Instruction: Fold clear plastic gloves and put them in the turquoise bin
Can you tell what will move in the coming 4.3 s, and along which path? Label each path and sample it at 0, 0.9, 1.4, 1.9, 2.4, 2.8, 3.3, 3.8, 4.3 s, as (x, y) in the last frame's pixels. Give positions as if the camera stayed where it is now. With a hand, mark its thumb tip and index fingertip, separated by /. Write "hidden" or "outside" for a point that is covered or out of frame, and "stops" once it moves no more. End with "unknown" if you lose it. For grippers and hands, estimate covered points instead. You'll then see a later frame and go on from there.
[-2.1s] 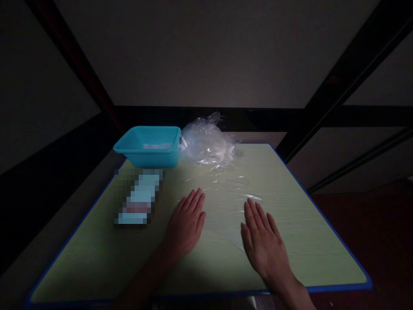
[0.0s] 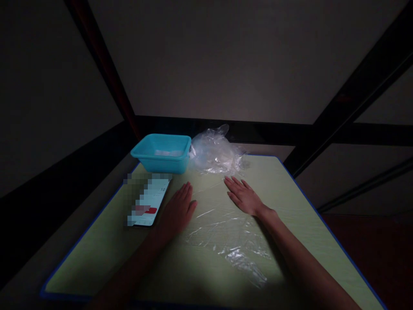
left hand: (195, 203)/(194, 189) (194, 194)/(197, 187) (194, 192)/(197, 191) (197, 194)/(205, 191) (197, 194)/(206, 190) (206, 202)/(215, 193) (205, 202)/(211, 188) (198, 199)/(205, 187) (196, 199)/(200, 195)
right hand: (229, 193)/(224, 181) (232, 186)/(230, 189) (225, 206)/(224, 212) (220, 216)/(216, 220) (216, 222)/(211, 213) (208, 220)/(210, 195) (213, 220)/(214, 192) (213, 229)/(208, 206) (226, 227)/(220, 209)

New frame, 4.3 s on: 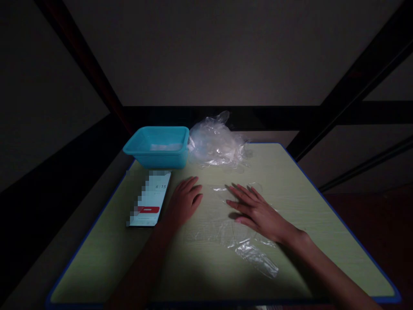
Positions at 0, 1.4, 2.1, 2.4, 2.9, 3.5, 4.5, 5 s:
left hand: (199, 194)/(203, 189) (204, 196)/(213, 191) (206, 199)/(213, 192) (203, 223)/(214, 217) (199, 243)/(210, 230) (196, 240)/(208, 227) (186, 244)/(197, 235) (184, 234)/(191, 224)
right hand: (233, 221)/(225, 203) (227, 218)/(219, 192) (267, 275)/(269, 276) (270, 267)/(270, 278) (261, 222)/(258, 227) (258, 209)/(251, 209) (246, 272)/(234, 234) (245, 268)/(237, 229)

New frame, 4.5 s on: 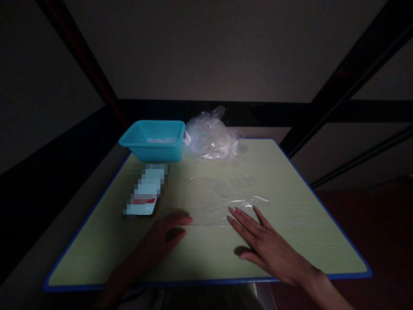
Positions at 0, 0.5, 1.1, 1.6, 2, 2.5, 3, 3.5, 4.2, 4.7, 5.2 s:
left hand: (182, 231)/(192, 223) (179, 221)/(186, 212) (217, 274)/(216, 226) (207, 258)/(206, 218) (187, 244)/(189, 212) (193, 228)/(197, 200) (225, 285)/(225, 239) (237, 307)/(238, 255) (235, 295)/(241, 256) (237, 289)/(239, 252) (235, 306)/(241, 258)
right hand: (237, 255)/(227, 221) (236, 251)/(229, 216) (221, 257)/(219, 220) (227, 249)/(225, 214) (247, 245)/(245, 212) (261, 238)/(256, 209) (257, 209)/(249, 189) (255, 218)/(244, 198) (253, 242)/(239, 217) (251, 249)/(239, 219) (253, 244)/(241, 216)

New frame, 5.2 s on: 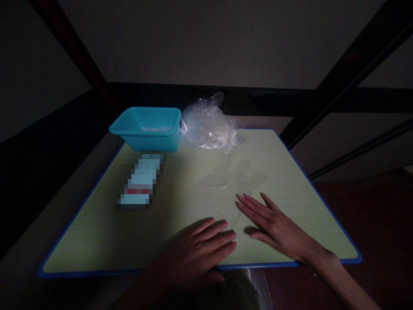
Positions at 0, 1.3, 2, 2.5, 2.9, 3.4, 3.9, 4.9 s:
clear plastic glove: (216, 196) (230, 215) (230, 219) (232, 217) (235, 207) (236, 198) stops
left hand: (228, 290)/(236, 246) (205, 252)/(220, 215) (201, 277)/(217, 230) (206, 244)/(217, 227) (211, 216)/(212, 225) (219, 194)/(213, 204) unknown
right hand: (249, 233)/(237, 205) (282, 244)/(268, 236) (262, 266)/(243, 250) (271, 254)/(248, 241) (269, 204)/(251, 214) (267, 198)/(264, 185) (261, 202)/(261, 191) (264, 218)/(254, 216)

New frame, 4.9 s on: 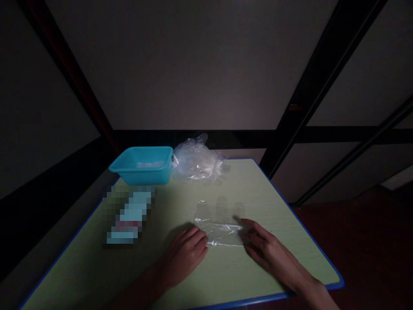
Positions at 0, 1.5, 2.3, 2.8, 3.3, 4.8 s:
clear plastic glove: (221, 227) (219, 227) (219, 228) (221, 228) (222, 229) (210, 227)
left hand: (206, 244)/(208, 245) (234, 284)/(247, 251) (203, 265)/(222, 241) (206, 252)/(206, 245) (197, 228)/(201, 234) (210, 193)/(211, 189)
right hand: (248, 245)/(238, 244) (241, 205)/(238, 207) (241, 253)/(232, 241) (244, 250)/(241, 255) (248, 224)/(245, 228) (229, 233)/(230, 235)

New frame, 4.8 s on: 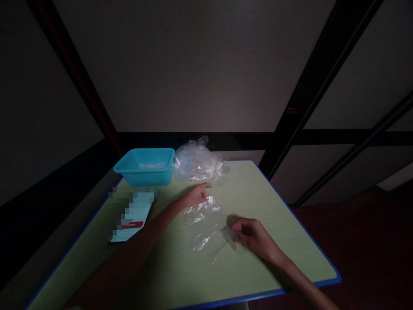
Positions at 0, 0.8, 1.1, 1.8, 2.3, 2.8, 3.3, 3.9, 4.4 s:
clear plastic glove: (212, 226) (212, 223) (213, 229) (213, 231) (212, 220) (211, 216) stops
left hand: (212, 194)/(212, 190) (198, 238)/(206, 235) (205, 250)/(215, 250) (200, 254)/(214, 235) (199, 239)/(200, 215) (197, 219)/(197, 204) (193, 212)/(196, 198) (228, 234)/(221, 210) (225, 237)/(222, 210)
right hand: (231, 232)/(232, 234) (225, 282)/(211, 264) (236, 261)/(233, 265) (239, 235)/(238, 241) (227, 208)/(229, 211) (227, 203)/(225, 208) (229, 204)/(227, 203) (229, 204)/(223, 201) (217, 204)/(217, 200)

